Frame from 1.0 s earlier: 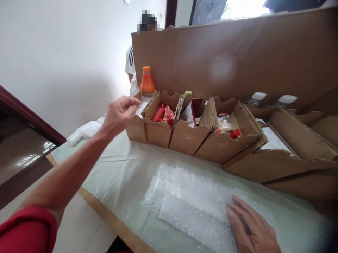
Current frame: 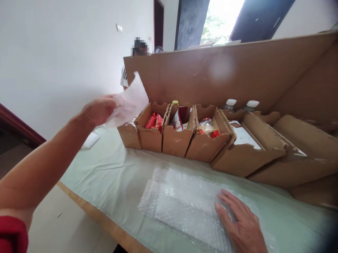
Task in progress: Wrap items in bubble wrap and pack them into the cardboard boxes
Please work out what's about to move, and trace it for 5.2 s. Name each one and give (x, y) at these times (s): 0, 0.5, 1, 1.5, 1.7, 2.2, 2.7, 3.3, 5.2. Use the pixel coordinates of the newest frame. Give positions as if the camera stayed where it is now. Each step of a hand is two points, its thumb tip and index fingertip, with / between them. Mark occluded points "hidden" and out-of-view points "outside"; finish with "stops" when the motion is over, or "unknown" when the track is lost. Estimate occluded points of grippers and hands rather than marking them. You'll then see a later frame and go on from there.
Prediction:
pinkish bubble wrap sheet: (128, 103) (191, 218) (213, 193) (207, 221) (193, 212) (186, 205) (188, 208) (185, 206) (185, 214)
stack of clear bubble wrap sheets: (187, 207) (187, 207) (187, 207) (187, 207) (187, 207) (187, 207) (187, 207) (187, 207) (182, 221)
left hand: (122, 101)/(124, 107) (177, 205)/(174, 207) (175, 178)/(179, 178) (176, 212)/(180, 206) (178, 212)/(182, 209) (180, 189)/(183, 174) (182, 192)/(179, 189) (188, 201)/(184, 194) (196, 215)/(192, 205)
right hand: (219, 204)/(217, 198) (228, 222)/(202, 198) (254, 217)/(251, 211) (253, 245)/(234, 228) (210, 229)/(200, 216) (211, 231)/(200, 215) (211, 231)/(202, 215) (212, 229)/(202, 214) (210, 239)/(198, 217)

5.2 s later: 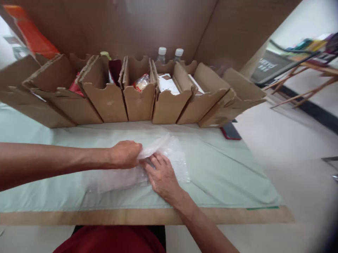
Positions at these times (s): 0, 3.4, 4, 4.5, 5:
pinkish bubble wrap sheet: (132, 163) (5, 122) (4, 123) (2, 121) hidden
stack of clear bubble wrap sheets: (140, 169) (8, 132) (8, 134) outside hidden
left hand: (139, 160)/(139, 154) outside outside (23, 139)/(17, 126) (137, 142)/(139, 131)

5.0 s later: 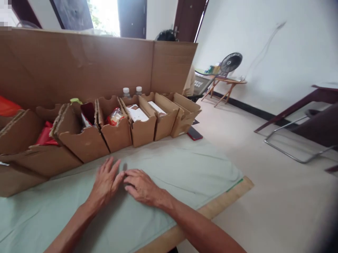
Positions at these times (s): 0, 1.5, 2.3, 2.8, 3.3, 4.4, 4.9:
cardboard box with red and pink snack packets: (185, 115) (185, 115) (156, 150) (158, 144) (165, 142) (167, 141) (168, 139)
left hand: (121, 172)/(121, 160) (127, 174)/(124, 163) (145, 177)/(137, 164) (138, 176)/(136, 168) (141, 174)/(142, 174) (144, 183)/(141, 166) (144, 181)/(140, 164)
right hand: (125, 188)/(122, 185) (252, 100)/(260, 91) (185, 147)/(175, 143) (186, 145)/(180, 143) unknown

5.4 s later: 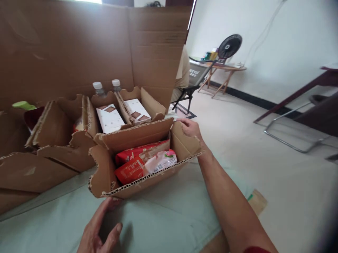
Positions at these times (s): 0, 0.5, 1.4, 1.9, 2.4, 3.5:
cardboard box with red and pink snack packets: (145, 160) (147, 162) (147, 162) (150, 159) (156, 154) (148, 148)
left hand: (118, 221)/(115, 199) (118, 220)/(115, 200) (116, 222)/(113, 195) (127, 222)/(116, 187) (131, 224)/(122, 184) (126, 228)/(117, 193)

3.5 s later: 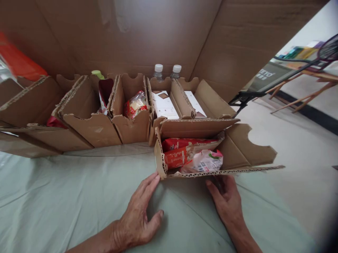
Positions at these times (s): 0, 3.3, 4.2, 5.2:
left hand: (156, 210)/(158, 178) outside outside (120, 213)/(131, 191)
right hand: (207, 178)/(213, 169) (126, 200)/(132, 174) (185, 217)/(182, 209) (220, 177)/(228, 165)

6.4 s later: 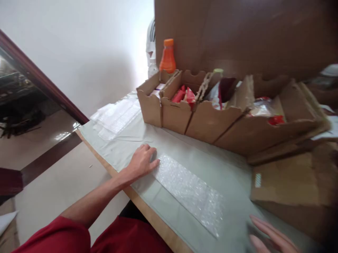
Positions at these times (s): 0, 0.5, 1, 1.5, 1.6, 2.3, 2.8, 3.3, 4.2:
small clear bubble wrap sheet: (187, 191) (169, 172) (145, 158) (103, 134) (101, 131) (108, 111) (111, 111) (109, 109) (129, 179)
left hand: (156, 160)/(156, 154) (153, 161)/(157, 152) (131, 152)/(134, 154) (98, 130)/(103, 129) (98, 127)/(103, 126) (104, 110)/(105, 109) (104, 114)/(106, 111) (104, 107)/(103, 106) (106, 146)/(112, 150)

